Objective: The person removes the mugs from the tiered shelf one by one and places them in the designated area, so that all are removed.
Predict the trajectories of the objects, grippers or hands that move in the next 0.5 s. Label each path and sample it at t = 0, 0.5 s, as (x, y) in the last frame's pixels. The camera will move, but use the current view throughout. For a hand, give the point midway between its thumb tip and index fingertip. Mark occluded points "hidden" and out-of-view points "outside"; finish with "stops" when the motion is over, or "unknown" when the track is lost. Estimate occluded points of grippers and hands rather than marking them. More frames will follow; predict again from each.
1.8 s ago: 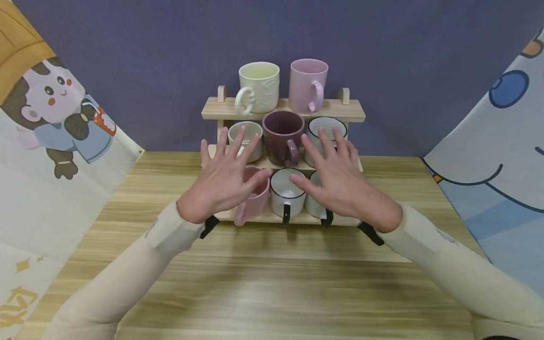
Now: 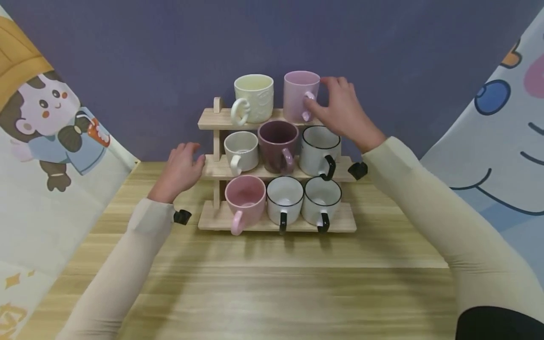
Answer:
right hand: (317, 87) (309, 72)

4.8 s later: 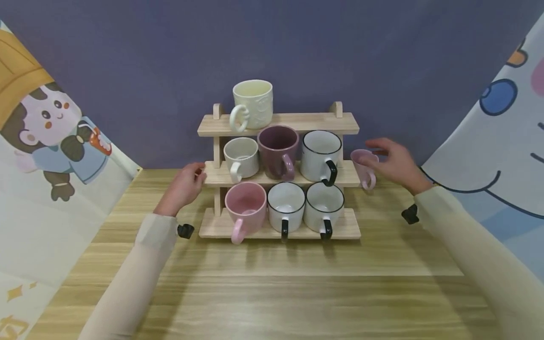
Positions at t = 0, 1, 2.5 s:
left hand: (205, 169) (202, 139) (255, 86)
right hand: (367, 153) (348, 172) (348, 173)

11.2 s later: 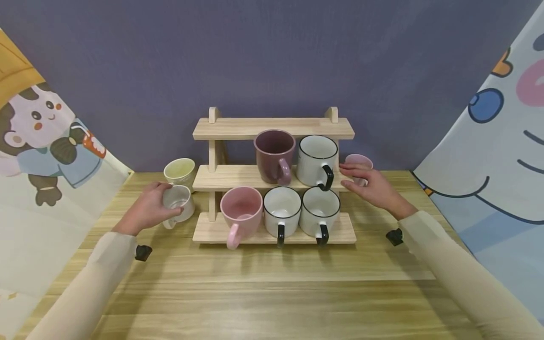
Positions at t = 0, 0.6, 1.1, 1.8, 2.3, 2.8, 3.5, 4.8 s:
dark purple mug: (275, 156) (275, 156) (275, 156) (275, 156) (275, 156) (275, 156) (276, 156) (231, 145)
left hand: (175, 199) (176, 200) (173, 197) (173, 193) (195, 165) (247, 147) (280, 146) (231, 134)

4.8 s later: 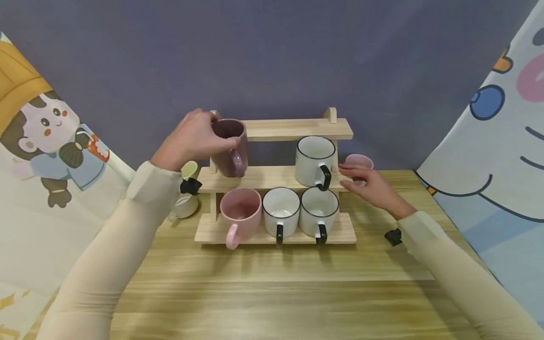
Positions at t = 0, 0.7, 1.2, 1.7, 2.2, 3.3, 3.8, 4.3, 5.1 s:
dark purple mug: (230, 147) (179, 165) (163, 202) (172, 223) (175, 225) (167, 222) (171, 228) stops
left hand: (229, 136) (176, 152) (160, 192) (170, 214) (173, 219) (155, 214) (155, 199) (195, 177) (206, 180)

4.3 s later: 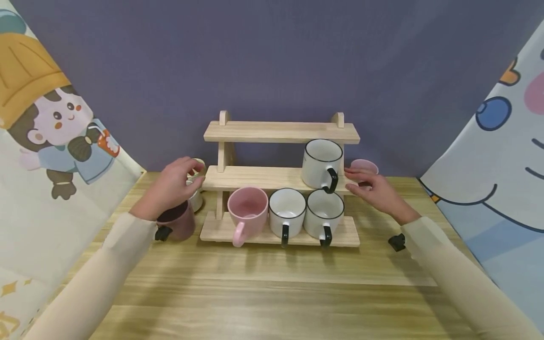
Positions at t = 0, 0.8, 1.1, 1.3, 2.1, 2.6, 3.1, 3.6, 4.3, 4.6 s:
large white mug with black rim and handle: (322, 164) (322, 164) (322, 164) (322, 164) (322, 163) (331, 161) (379, 183) (395, 209) (377, 216) (378, 215)
left hand: (203, 175) (213, 178) (214, 179) (214, 179) (214, 178) (214, 179) (210, 184) stops
right hand: (350, 180) (350, 181) (350, 176) (352, 156) (326, 149) (336, 145) (386, 166) (400, 198) (380, 206) (382, 206)

